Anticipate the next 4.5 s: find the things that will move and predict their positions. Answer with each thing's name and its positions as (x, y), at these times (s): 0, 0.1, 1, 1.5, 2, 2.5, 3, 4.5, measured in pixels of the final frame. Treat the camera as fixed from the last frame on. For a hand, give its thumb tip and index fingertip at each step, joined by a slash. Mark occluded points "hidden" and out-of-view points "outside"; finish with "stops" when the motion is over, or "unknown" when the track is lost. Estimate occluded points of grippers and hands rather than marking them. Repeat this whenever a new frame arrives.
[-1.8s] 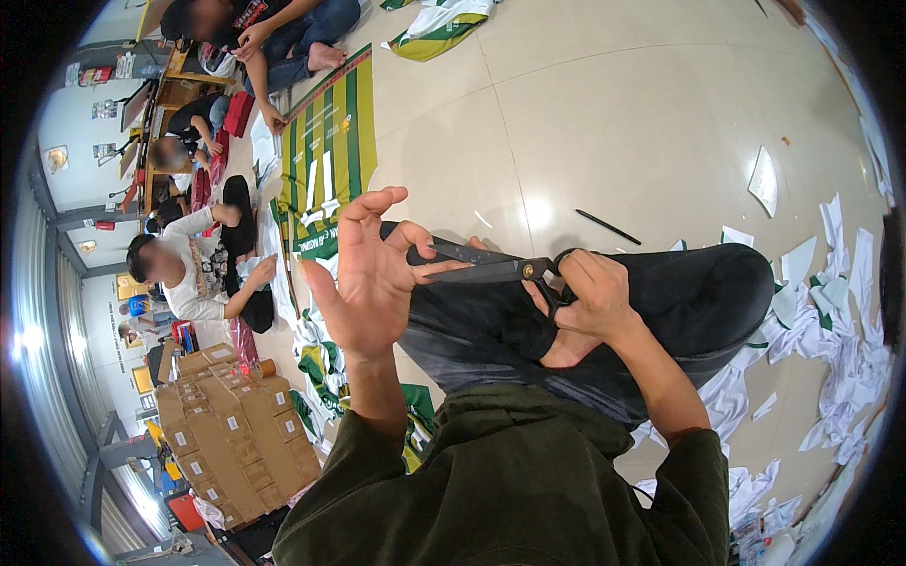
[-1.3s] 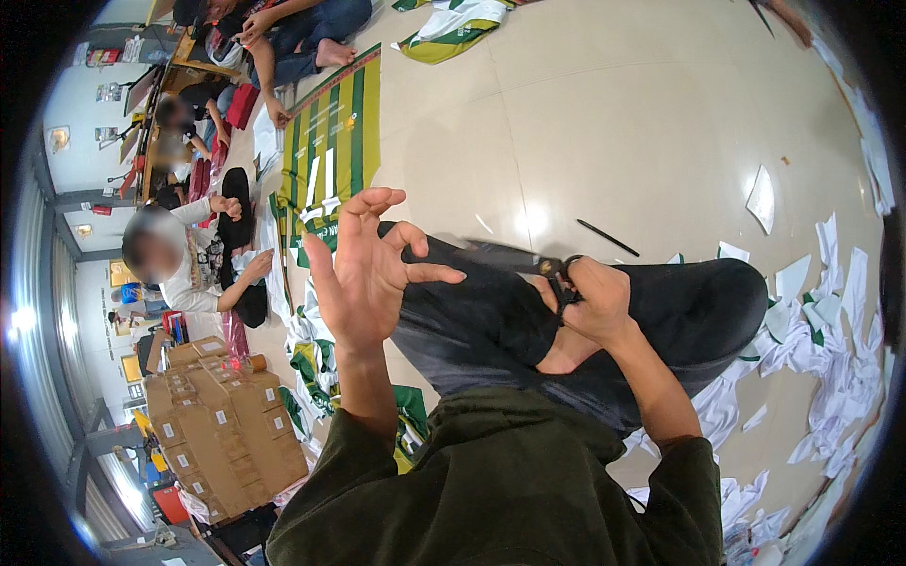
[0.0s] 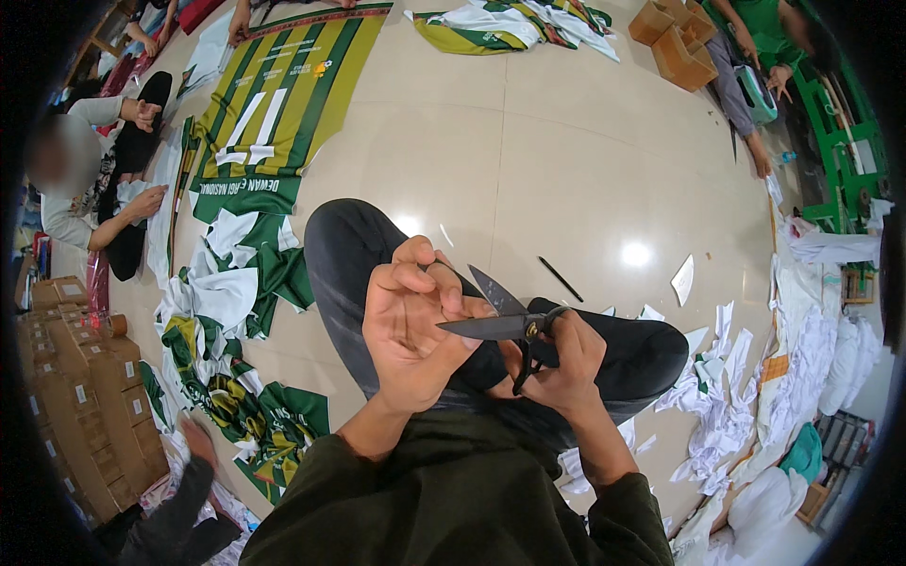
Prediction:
large black tailor's scissors: (527, 327) (526, 327) (531, 318) (536, 305) (534, 314) stops
left hand: (479, 335)/(428, 282) (477, 335)/(426, 284) (480, 365)/(457, 303) (464, 345)/(446, 296) (446, 334)/(441, 282) (439, 336)/(437, 281) (445, 341)/(442, 287) (443, 346)/(443, 293)

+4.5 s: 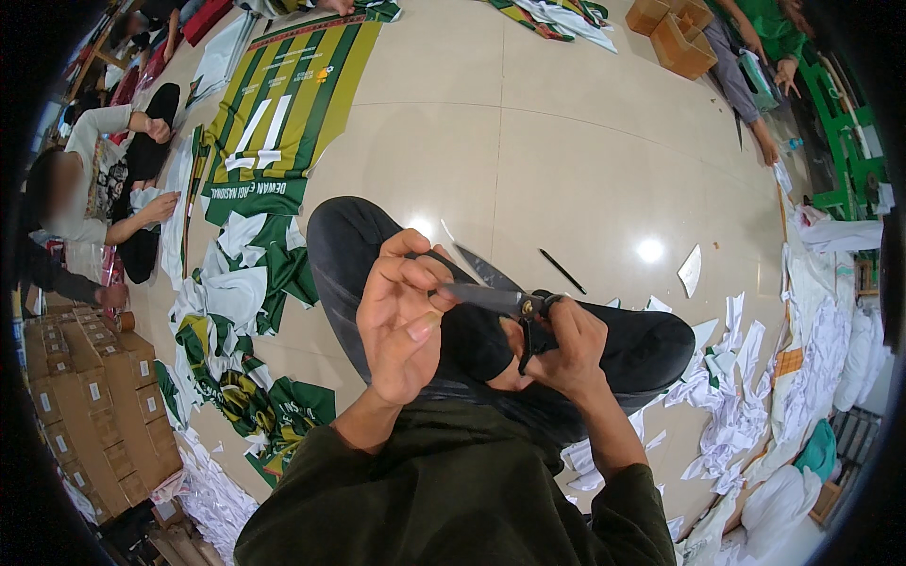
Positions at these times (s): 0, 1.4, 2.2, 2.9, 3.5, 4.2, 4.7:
large black tailor's scissors: (522, 304) (511, 310) (514, 310) (503, 316) (494, 324) (496, 326) (510, 305)
left hand: (423, 327)/(424, 276) (379, 331)/(396, 274) (344, 331)/(379, 263) (262, 311)/(362, 247) (250, 315)/(351, 244) (252, 299)/(354, 245) (274, 295)/(350, 255)
right hand: (509, 325)/(548, 327) (519, 323)/(561, 321) (529, 324)/(565, 323) (515, 331)/(558, 319) (518, 332)/(551, 320) (540, 348)/(555, 325) (498, 329)/(545, 319)

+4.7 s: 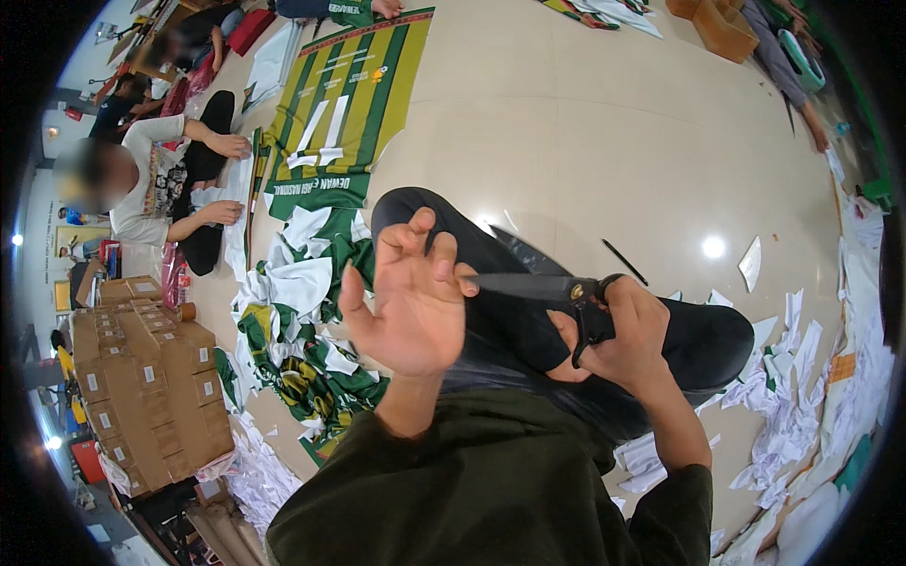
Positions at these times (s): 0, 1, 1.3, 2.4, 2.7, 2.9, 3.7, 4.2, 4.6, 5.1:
large black tailor's scissors: (571, 290) (537, 289) (536, 285) (572, 265) (549, 285) (544, 283) (543, 286) (543, 287) (549, 292) (551, 299)
left hand: (337, 273)/(412, 235) (346, 296)/(416, 261) (354, 314)/(416, 261) (338, 289)/(409, 271) (338, 292)/(412, 267) (341, 293)/(415, 270) (339, 304)/(417, 275) (333, 292)/(413, 265) (316, 256)/(404, 232) (308, 258)/(395, 230)
right hand: (558, 315)/(604, 304) (545, 307)/(585, 300) (543, 302)/(581, 304) (563, 299)/(607, 290) (563, 307)/(604, 295) (558, 304)/(600, 295) (563, 304)/(600, 298) (590, 320)/(601, 296) (593, 317)/(611, 300) (596, 325)/(609, 299)

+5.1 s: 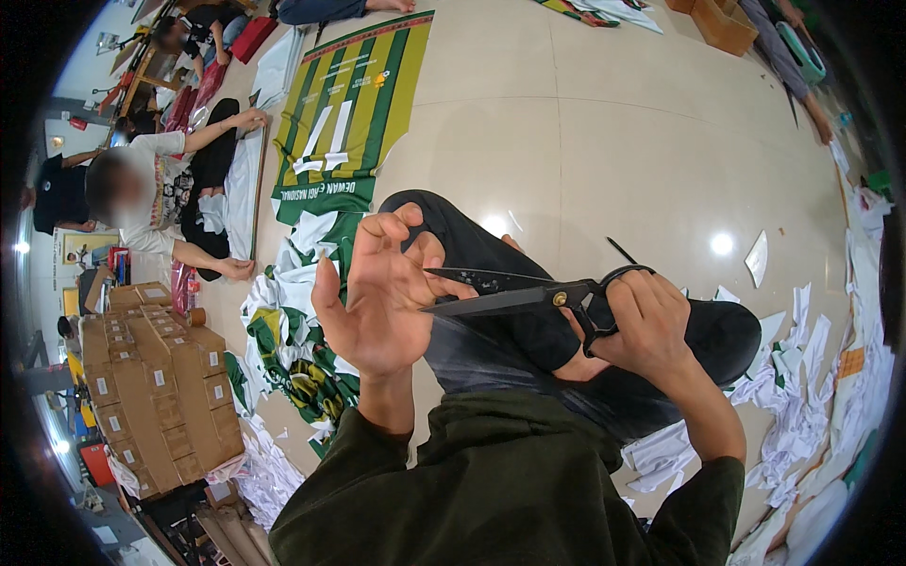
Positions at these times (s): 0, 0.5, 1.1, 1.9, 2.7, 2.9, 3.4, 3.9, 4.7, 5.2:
large black tailor's scissors: (553, 297) (545, 301) (544, 304) (543, 305) (579, 293) (560, 305) (558, 297) (558, 294) (602, 268) (568, 303)
left hand: (311, 261)/(395, 231) (305, 270)/(391, 234) (305, 270)/(391, 238) (319, 257)/(395, 236) (343, 292)/(401, 260) (353, 297)/(404, 260) (360, 304)/(416, 267) (368, 333)/(420, 280) (339, 308)/(397, 249) (307, 335)/(378, 252)
right hand: (599, 322)/(611, 296) (595, 334)/(604, 302) (595, 335)/(605, 308) (595, 333)/(601, 309) (560, 321)/(593, 310) (554, 321)/(591, 315) (553, 312)/(593, 309) (550, 309)/(588, 309) (582, 297)/(618, 290) (598, 316)/(611, 297)

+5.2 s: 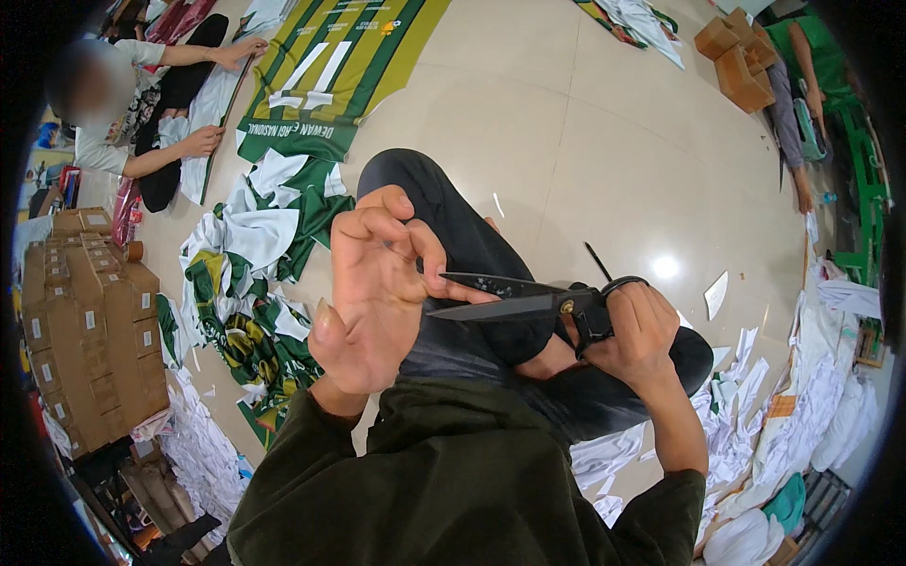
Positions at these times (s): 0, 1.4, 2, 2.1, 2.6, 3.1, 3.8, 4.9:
large black tailor's scissors: (561, 304) (576, 293) (551, 315) (551, 314) (553, 302) (580, 270) (576, 276) (565, 320)
left hand: (304, 314)/(399, 215) (271, 271)/(365, 188) (304, 308)/(394, 215) (305, 313)/(391, 218) (322, 298)/(407, 222) (388, 239)/(444, 199) (378, 242)/(444, 202) (334, 316)/(423, 263)
right hand: (586, 322)/(608, 308) (565, 314)/(599, 305) (568, 324)/(605, 318) (566, 322)/(604, 318) (560, 312)/(597, 313) (567, 286)/(594, 287) (559, 294)/(592, 294) (565, 333)/(610, 319)

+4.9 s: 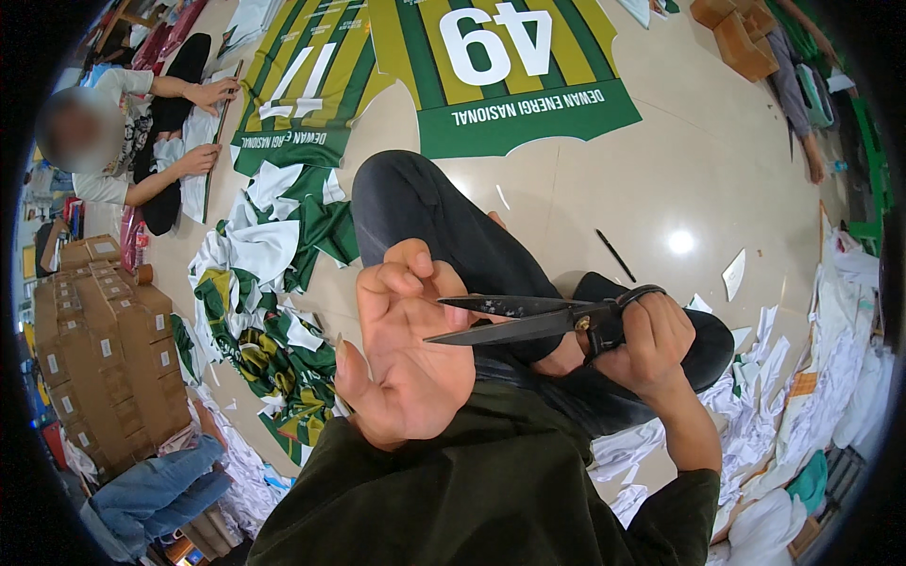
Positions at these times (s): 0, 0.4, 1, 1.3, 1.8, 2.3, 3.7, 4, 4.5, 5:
large black tailor's scissors: (576, 320) (609, 280) (609, 309) (615, 336) (604, 340) (600, 341) (590, 338) (588, 333) stops
left hand: (320, 348)/(410, 283) (346, 292)/(402, 241) (509, 351)/(426, 263) (569, 376)/(500, 308) (534, 375)/(473, 306) (519, 386)/(435, 300) (502, 373)/(435, 270) (503, 366)/(440, 261) (501, 356)/(437, 253) (501, 354)/(435, 264)
right hand: (577, 334)/(625, 317) (585, 299)/(621, 299) (588, 325)/(635, 315) (605, 339)/(654, 331) (597, 343)/(642, 330) (597, 339)/(636, 325) (609, 341)/(634, 332) (601, 334)/(629, 324) (594, 334)/(625, 323) (583, 335)/(625, 330)

